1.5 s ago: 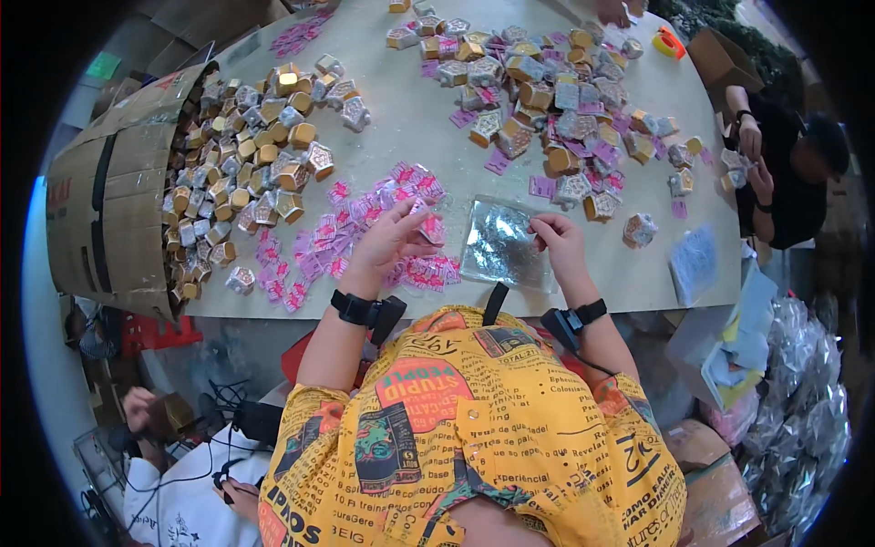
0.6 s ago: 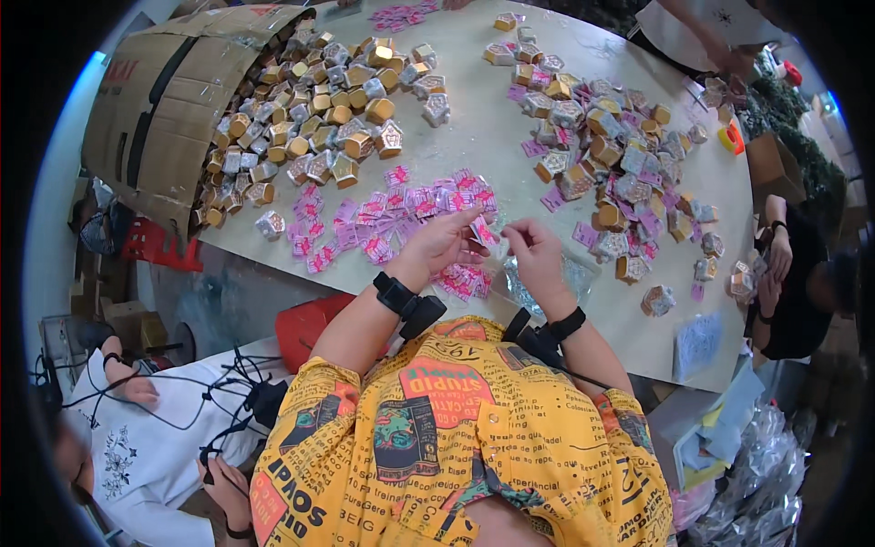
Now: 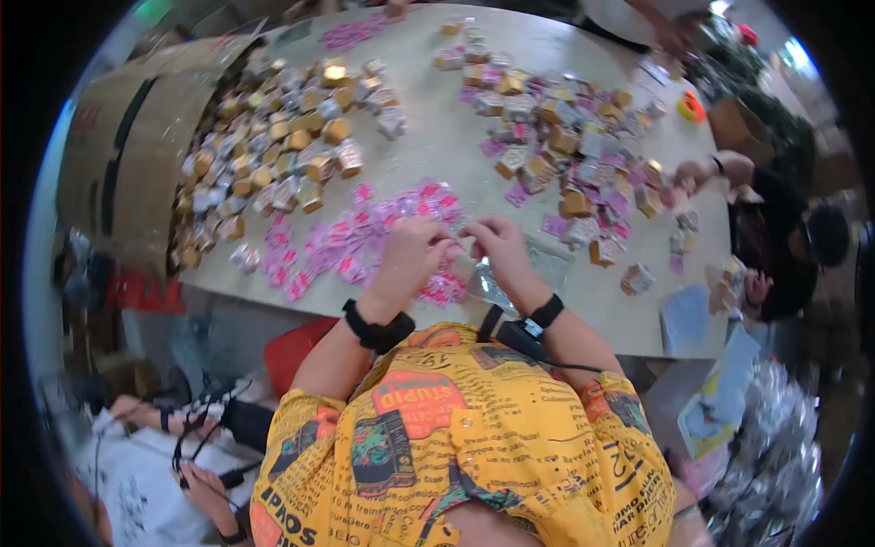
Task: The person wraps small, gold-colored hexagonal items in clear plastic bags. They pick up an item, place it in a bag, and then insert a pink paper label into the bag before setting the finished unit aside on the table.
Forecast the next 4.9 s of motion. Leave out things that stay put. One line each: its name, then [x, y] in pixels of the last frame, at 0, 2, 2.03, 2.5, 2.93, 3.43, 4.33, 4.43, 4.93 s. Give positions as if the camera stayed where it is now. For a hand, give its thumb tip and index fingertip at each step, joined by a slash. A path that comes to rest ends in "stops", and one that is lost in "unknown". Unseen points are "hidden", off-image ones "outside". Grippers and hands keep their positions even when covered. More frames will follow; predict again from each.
gold and white house-shaped ornament: [347, 157] [344, 152] [349, 151] [409, 149] [414, 154] [420, 162] [449, 176] [460, 181] [500, 204]
pink paper label: hidden [559, 259] [549, 259] [486, 208] hidden hidden [482, 211] [504, 214] hidden
left hand: [451, 241]/[447, 234] [365, 164]/[349, 155] [366, 165]/[350, 154] [419, 161]/[418, 148] [437, 177]/[424, 137] [436, 186]/[432, 151] [448, 202]/[460, 171] [454, 208]/[469, 179] [480, 224]/[501, 202]
right hand: [469, 224]/[464, 226] [574, 256]/[572, 253] [557, 259]/[556, 256] [495, 204]/[496, 203] [471, 164]/[473, 160] [463, 166]/[464, 162] [481, 187]/[485, 192] [486, 191]/[490, 198] [510, 215]/[514, 225]

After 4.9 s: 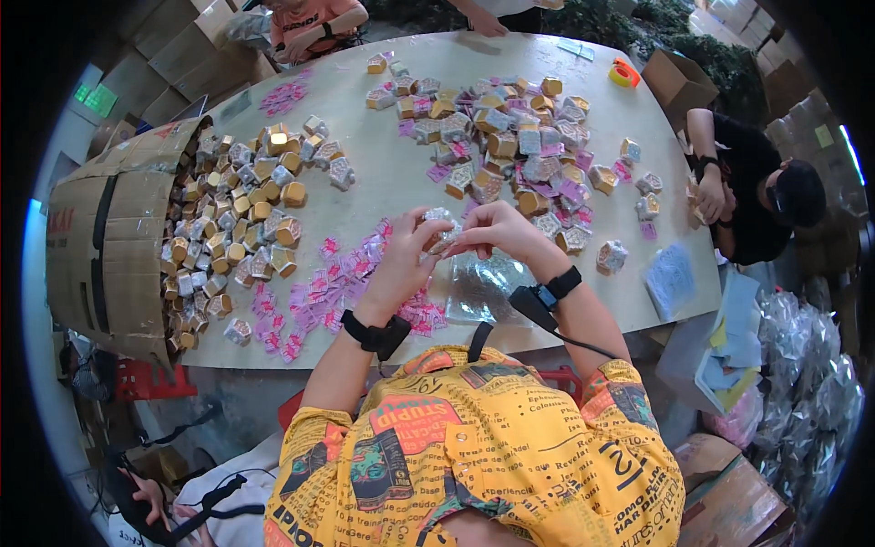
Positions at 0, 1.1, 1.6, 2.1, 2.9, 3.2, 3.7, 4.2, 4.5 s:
gold and white house-shaped ornament: [340, 172] [340, 172] [340, 172] [340, 172] [340, 172] [338, 176] [338, 192] [338, 210] [338, 210]
gold and white house-shaped ornament: [611, 256] [574, 227] hidden hidden hidden hidden hidden hidden hidden
left hand: [435, 251]/[447, 225] [440, 286]/[439, 258] [443, 311]/[437, 285] [419, 284]/[413, 260] [324, 242]/[319, 228] [338, 195]/[335, 174] [356, 211]/[357, 201] [410, 246]/[414, 235] [416, 245]/[405, 220]
right hand: [459, 235]/[466, 243] [576, 233]/[591, 205] [553, 211]/[541, 198] [463, 198]/[449, 191] [490, 140]/[473, 127] [485, 185]/[480, 178] [488, 303]/[481, 285] [496, 283]/[495, 280] [497, 283]/[494, 277]

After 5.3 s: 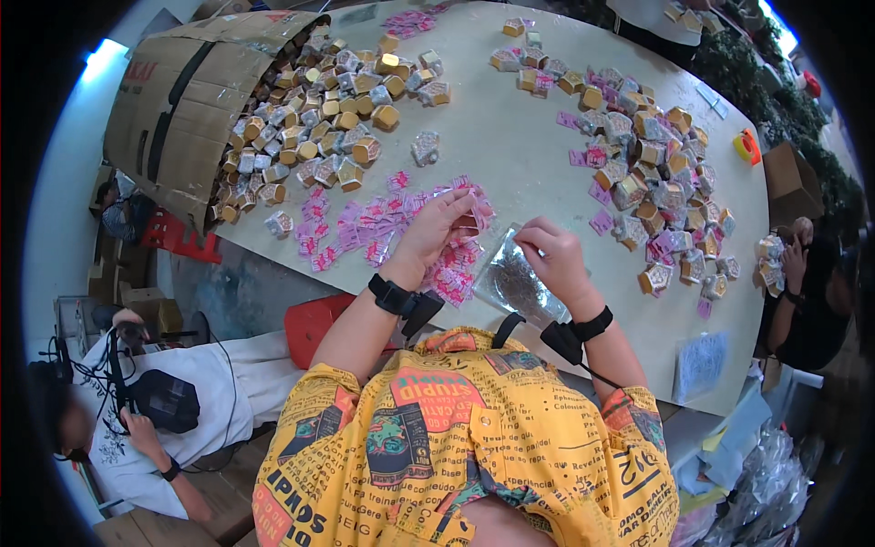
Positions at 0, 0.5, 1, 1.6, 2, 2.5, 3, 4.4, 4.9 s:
gold and white house-shaped ornament: [425, 148] [425, 148] [425, 148] [425, 148] [425, 148] [425, 148] [425, 148] [429, 139] [447, 138]
pink paper label: [477, 212] [472, 208] [466, 206] [461, 206] [464, 208] [467, 206] hidden [513, 195] [480, 157]
left hand: [470, 195]/[481, 197] [452, 192]/[471, 197] [440, 188]/[463, 195] [430, 187]/[454, 195] [438, 192]/[460, 195] [467, 221]/[469, 214] [473, 229]/[482, 217] [441, 155]/[426, 133] [433, 130]/[443, 142]
right hand: [523, 244]/[523, 241] [505, 237]/[506, 235] [498, 237]/[495, 234] [494, 236]/[491, 232] [491, 230]/[489, 224] [491, 213]/[492, 209] [492, 223]/[490, 227] [514, 217]/[508, 206] [489, 155]/[488, 151]

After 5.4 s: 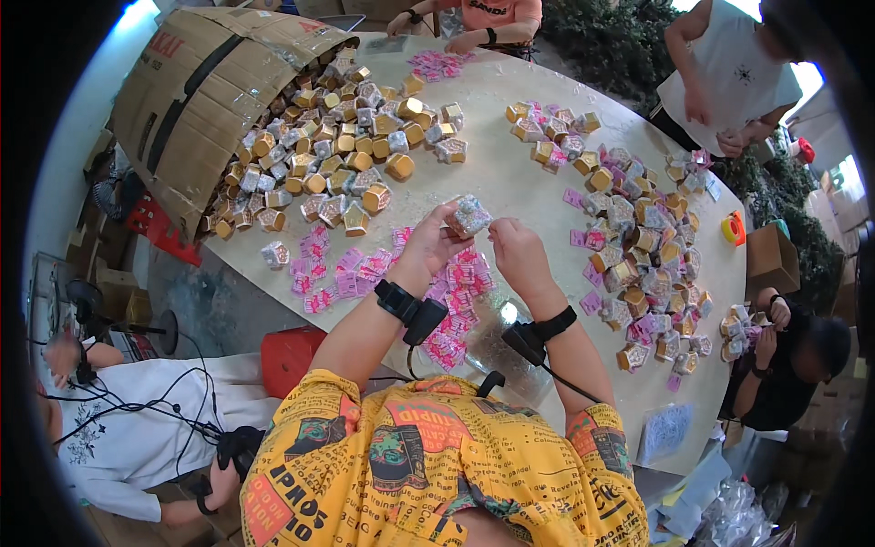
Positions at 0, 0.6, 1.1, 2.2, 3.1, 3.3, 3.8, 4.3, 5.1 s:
left hand: [454, 204]/[460, 206] [458, 206]/[455, 202] [467, 210]/[453, 201] [466, 215]/[462, 211] [460, 215]/[466, 201] [460, 219]/[455, 196] [459, 219]/[462, 202] [458, 213]/[465, 197] [481, 260]/[478, 247]
right hand: [499, 237]/[494, 230] [501, 239]/[498, 234] [502, 241]/[502, 238] [501, 240]/[502, 243] [500, 242]/[496, 244] [499, 244]/[495, 247] [500, 243]/[497, 245] [497, 244]/[493, 243] [650, 266]/[653, 264]

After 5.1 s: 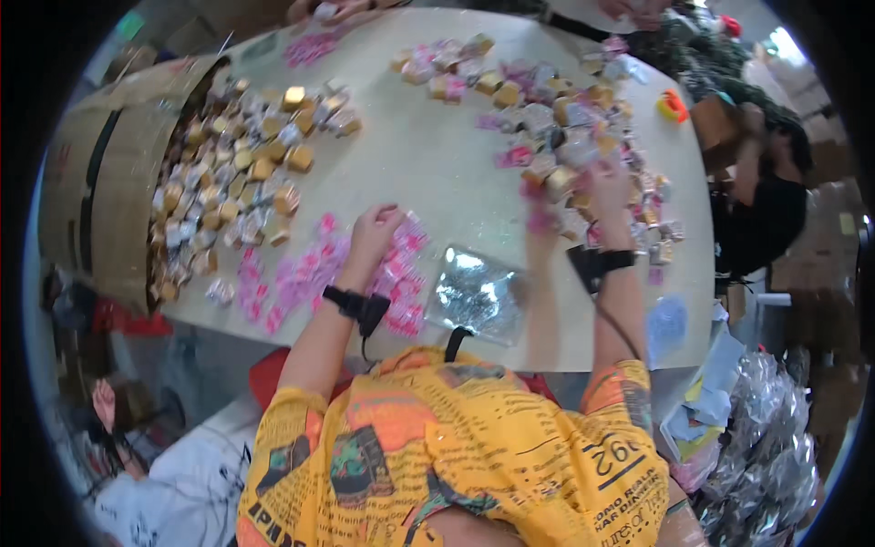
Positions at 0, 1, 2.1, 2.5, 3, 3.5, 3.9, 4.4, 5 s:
gold and white house-shaped ornament: [286, 200] [286, 200] [286, 200] [286, 200] [286, 200] [286, 200] [286, 200] [286, 200] [271, 186]
pink paper label: hidden [396, 248] [443, 256] [446, 259] [449, 276] [452, 292] [449, 295] [435, 245] [412, 228]
left hand: [402, 218]/[397, 206] [409, 262]/[397, 238] [455, 256]/[453, 247] [463, 268]/[459, 241] [459, 265]/[459, 266] [441, 283]/[451, 272] [434, 282]/[445, 274] [423, 265]/[423, 270] [301, 189]/[290, 183]
right hand: [584, 163]/[588, 160] [501, 289]/[505, 288] [484, 283]/[488, 285] [488, 273]/[493, 272] [488, 277]/[490, 268] [462, 275]/[459, 280] [448, 282]/[447, 286] [438, 278]/[432, 268] [418, 241]/[414, 234]

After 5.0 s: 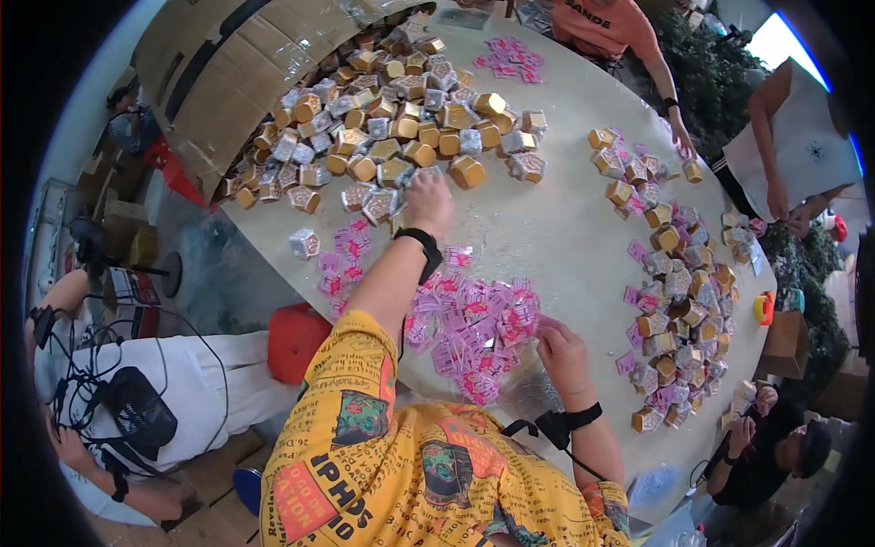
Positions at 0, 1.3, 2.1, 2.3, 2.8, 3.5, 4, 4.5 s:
gold and white house-shaped ornament: [427, 178] [544, 304] [547, 308] [548, 309] [546, 329] hidden hidden hidden
gold and white house-shaped ornament: [407, 222] [407, 222] [407, 222] [407, 222] [407, 222] [410, 217] [478, 229] [499, 235]
pink paper label: [544, 324] [579, 311] [581, 314] [581, 314] hidden hidden hidden hidden
left hand: [450, 198]/[442, 184] [524, 313]/[531, 269] [523, 311]/[537, 277] [521, 313]/[538, 277] [522, 333]/[539, 300] [409, 222]/[384, 201] [475, 236]/[462, 212] [510, 276]/[504, 272]
right hand: [542, 338]/[543, 331] [570, 330]/[576, 325] [573, 333]/[579, 330] [573, 333]/[575, 330] [559, 339]/[561, 343] [651, 378]/[658, 369] [548, 409]/[554, 395] [551, 409]/[552, 406]

